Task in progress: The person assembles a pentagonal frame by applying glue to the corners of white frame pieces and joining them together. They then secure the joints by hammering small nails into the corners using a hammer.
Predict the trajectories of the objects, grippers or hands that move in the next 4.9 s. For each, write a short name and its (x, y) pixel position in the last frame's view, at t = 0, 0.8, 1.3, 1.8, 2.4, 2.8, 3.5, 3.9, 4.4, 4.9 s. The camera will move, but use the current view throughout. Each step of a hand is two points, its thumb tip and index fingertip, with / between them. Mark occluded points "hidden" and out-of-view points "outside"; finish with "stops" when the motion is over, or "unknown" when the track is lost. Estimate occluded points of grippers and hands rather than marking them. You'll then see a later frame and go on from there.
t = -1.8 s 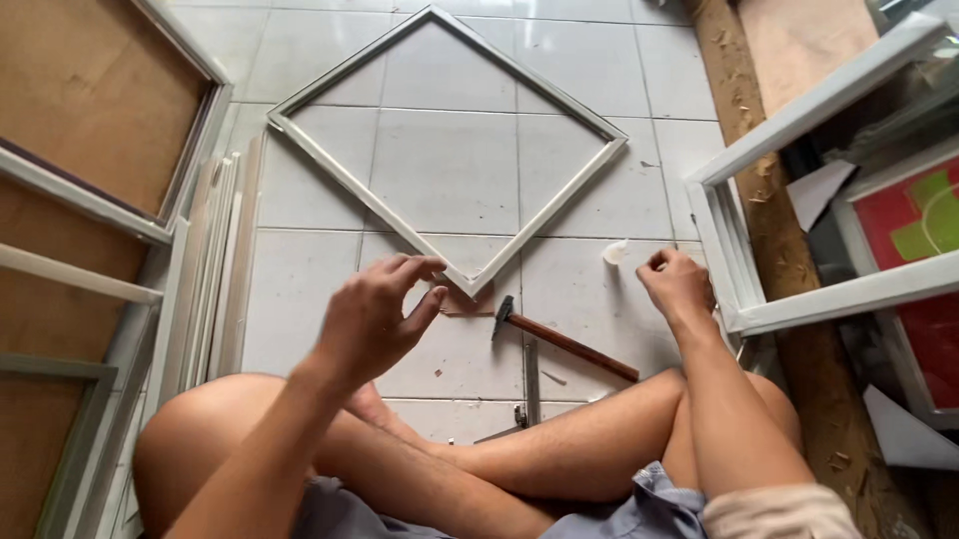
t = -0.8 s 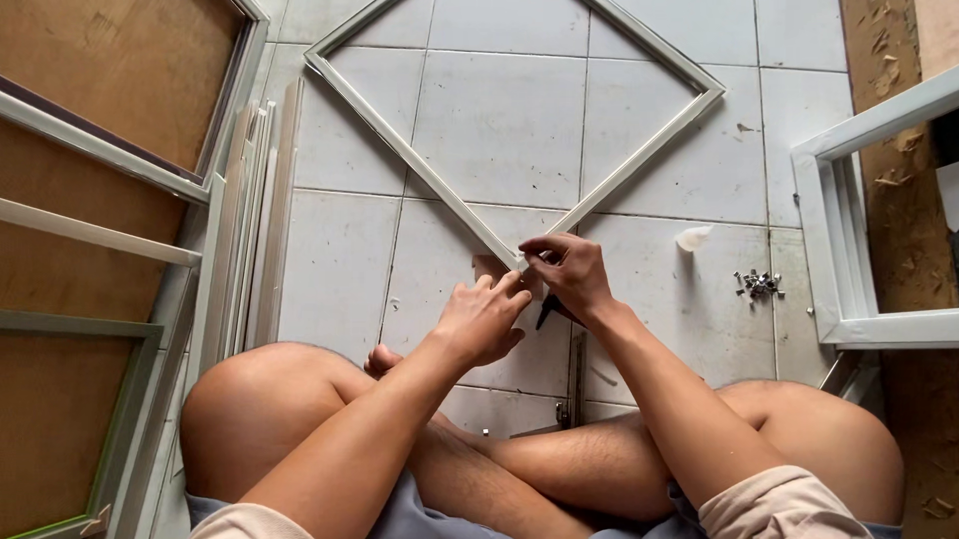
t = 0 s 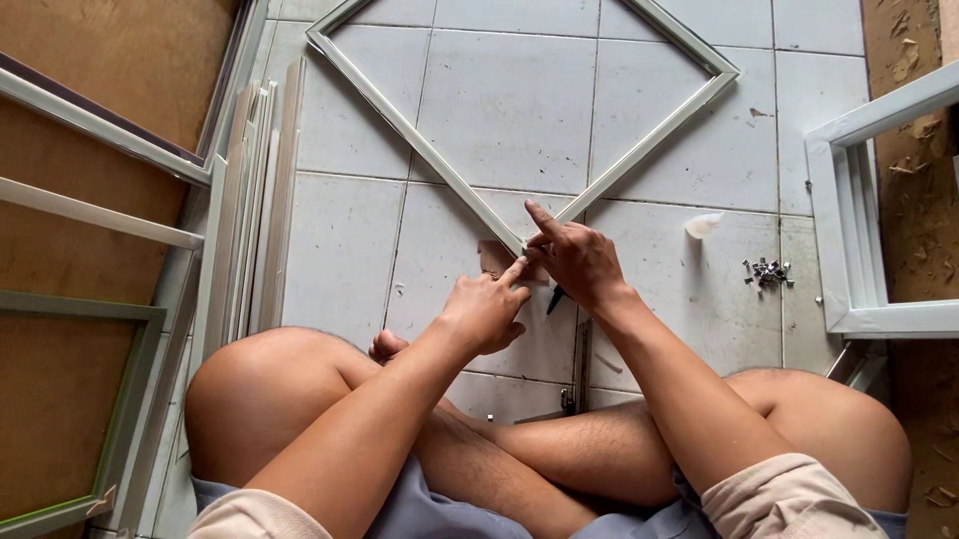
wooden-handled hammer: (560, 298) (604, 321) (620, 367) (620, 367) (570, 296) (567, 284) (564, 297) (564, 297) (589, 284) (650, 327)
left hand: (519, 331)/(520, 297) (518, 337)/(511, 298) (514, 335)/(509, 296) (523, 336)/(509, 301) (536, 339)/(512, 307) (541, 343)/(512, 315) (539, 348)/(512, 319) (539, 346)/(512, 315) (539, 344)/(512, 314) (523, 317)/(512, 304)
right hand: (535, 250)/(528, 205) (574, 289)/(570, 278) (549, 312)/(535, 275) (591, 335)/(610, 299) (572, 276)/(559, 242) (566, 272)/(550, 220) (561, 284)/(538, 241) (563, 286)/(538, 242) (579, 277)/(560, 232) (755, 260)/(753, 250)

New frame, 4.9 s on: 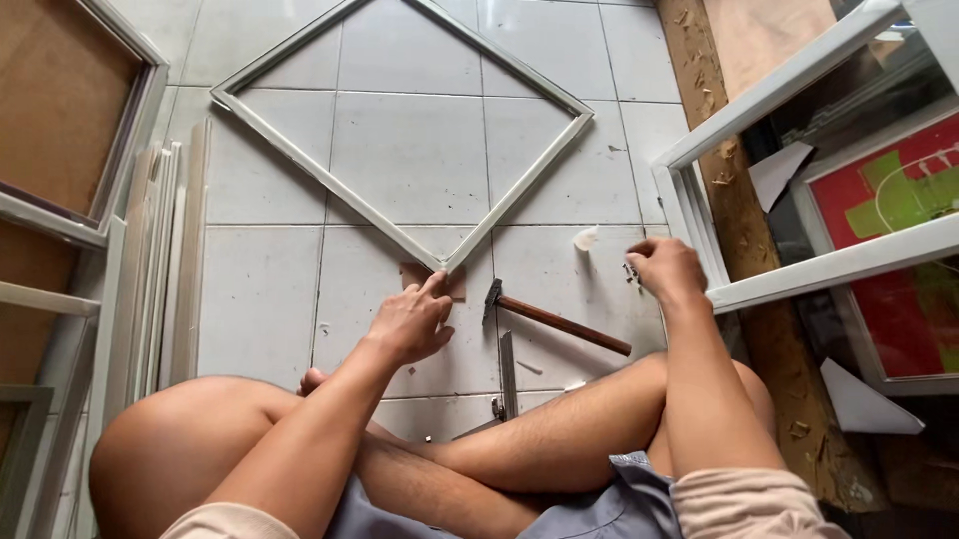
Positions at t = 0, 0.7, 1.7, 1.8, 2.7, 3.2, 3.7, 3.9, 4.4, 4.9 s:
wooden-handled hammer: (556, 322) (556, 322) (556, 322) (556, 322) (556, 322) (556, 322) (556, 322) (556, 322) (538, 308) (496, 290)
small metal nail: hidden hidden (462, 252) (461, 252) (445, 268) stops
left hand: (448, 335)/(437, 324) (449, 339)/(446, 322) (450, 335)/(439, 296) (445, 338)/(436, 296) (442, 339)/(429, 288) (441, 340)/(429, 288) (441, 337)/(439, 295) (444, 340)/(447, 305) (447, 343)/(449, 307) (417, 310)/(424, 257)
right hand: (630, 259)/(628, 253) (610, 265)/(614, 271) (463, 249)/(465, 244) (466, 247)/(466, 241) (451, 266)/(445, 241) (451, 269)/(444, 238) (457, 258)/(458, 225) (495, 288)/(506, 269) (511, 307)/(525, 291) (490, 284)/(478, 276)

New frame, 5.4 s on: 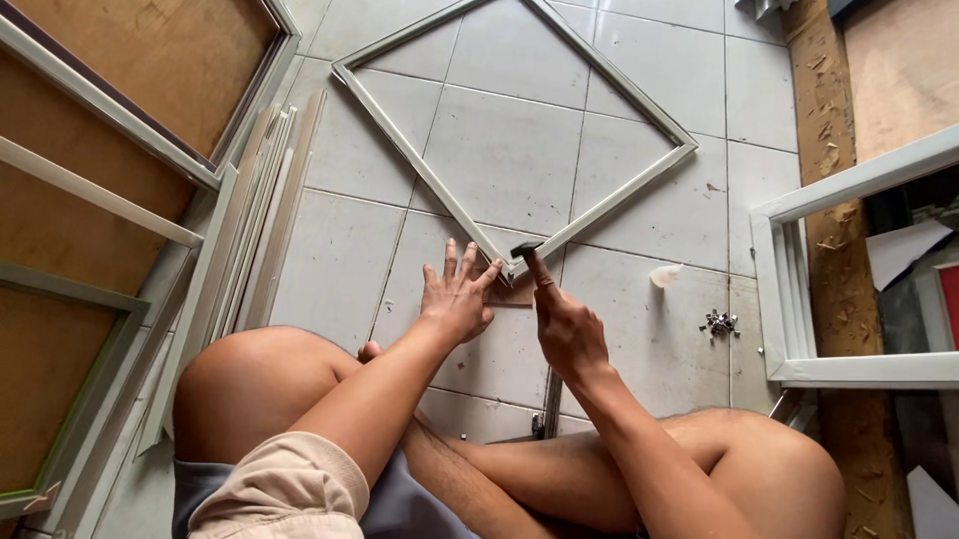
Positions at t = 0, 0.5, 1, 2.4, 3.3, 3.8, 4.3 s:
wooden-handled hammer: (551, 295) (562, 298) (552, 335) (551, 315) (554, 297) (549, 307) (594, 314)
left hand: (485, 313)/(497, 265) (484, 314)/(497, 256) (485, 266)/(504, 254) (469, 301)/(499, 265) (468, 300)/(498, 265) (469, 298)/(499, 263) (491, 273)/(503, 253)
right hand: (537, 294)/(530, 251) (548, 301)/(544, 257) (518, 319)/(520, 313) (536, 304)/(522, 267) (543, 289)/(538, 247) (537, 296)/(526, 258) (576, 310)/(573, 295)

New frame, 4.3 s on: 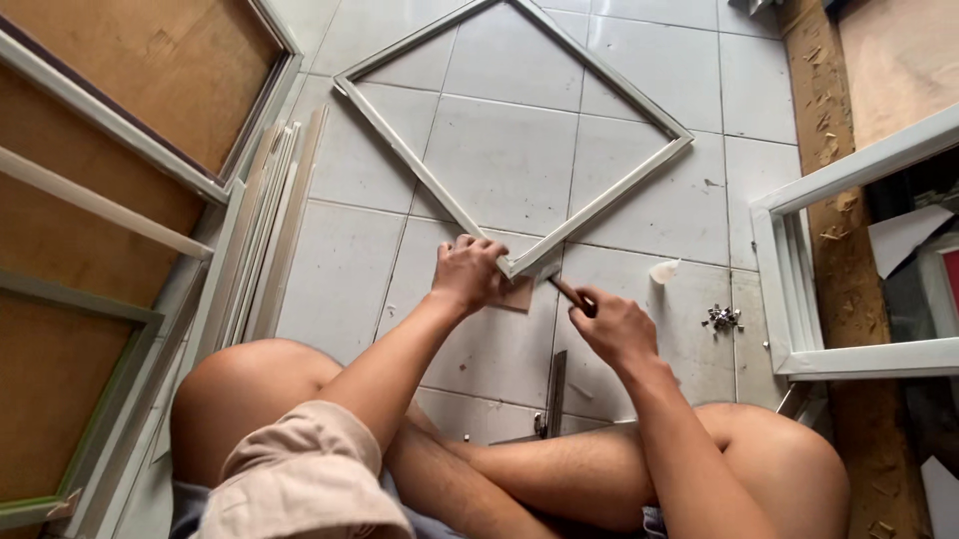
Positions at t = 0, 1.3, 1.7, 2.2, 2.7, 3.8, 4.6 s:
white picture frame: (512, 117) (515, 132) (495, 154) (504, 163) (532, 153) (514, 129) (508, 117)
wooden-handled hammer: (595, 313) (625, 358) stops
left hand: (492, 276)/(504, 256) (437, 195)/(436, 199) (456, 252)/(453, 258) (480, 294)/(448, 275) (548, 339)/(513, 305) (506, 255)/(493, 263) (506, 246)/(492, 255)
right hand: (575, 309)/(573, 294) (556, 246)/(521, 244) (530, 297)/(526, 308) (545, 278)/(579, 267) (545, 268)/(545, 287) (539, 272)/(520, 287) (504, 309)/(515, 310)

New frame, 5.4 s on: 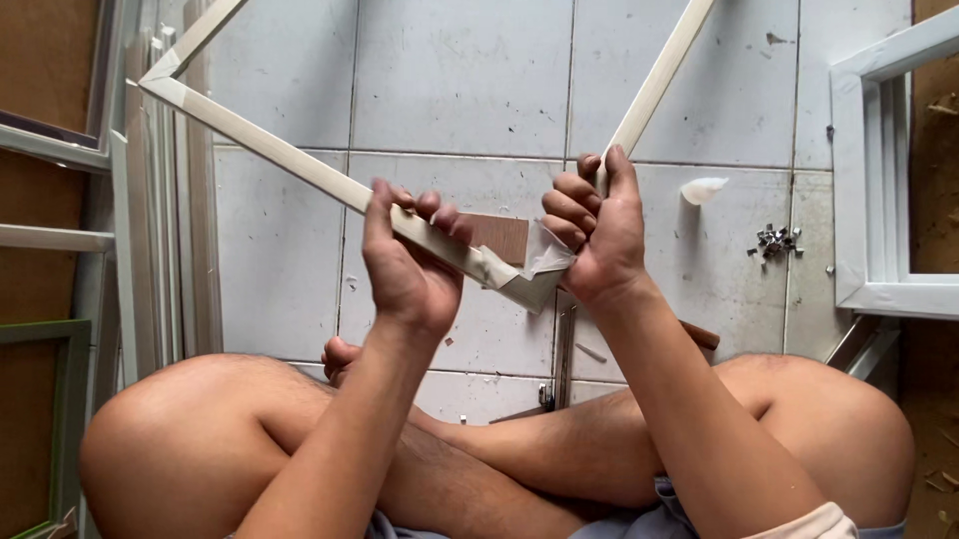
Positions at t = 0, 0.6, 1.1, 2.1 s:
white picture frame: (442, 52) (429, 73) (484, 78) (513, 90)
left hand: (380, 177)/(406, 200) (352, 189)/(390, 226) (336, 152)/(375, 200) (317, 152)/(378, 196)
right hand: (607, 148)/(594, 167) (622, 148)/(591, 187) (651, 143)/(620, 198) (661, 170)/(618, 226)

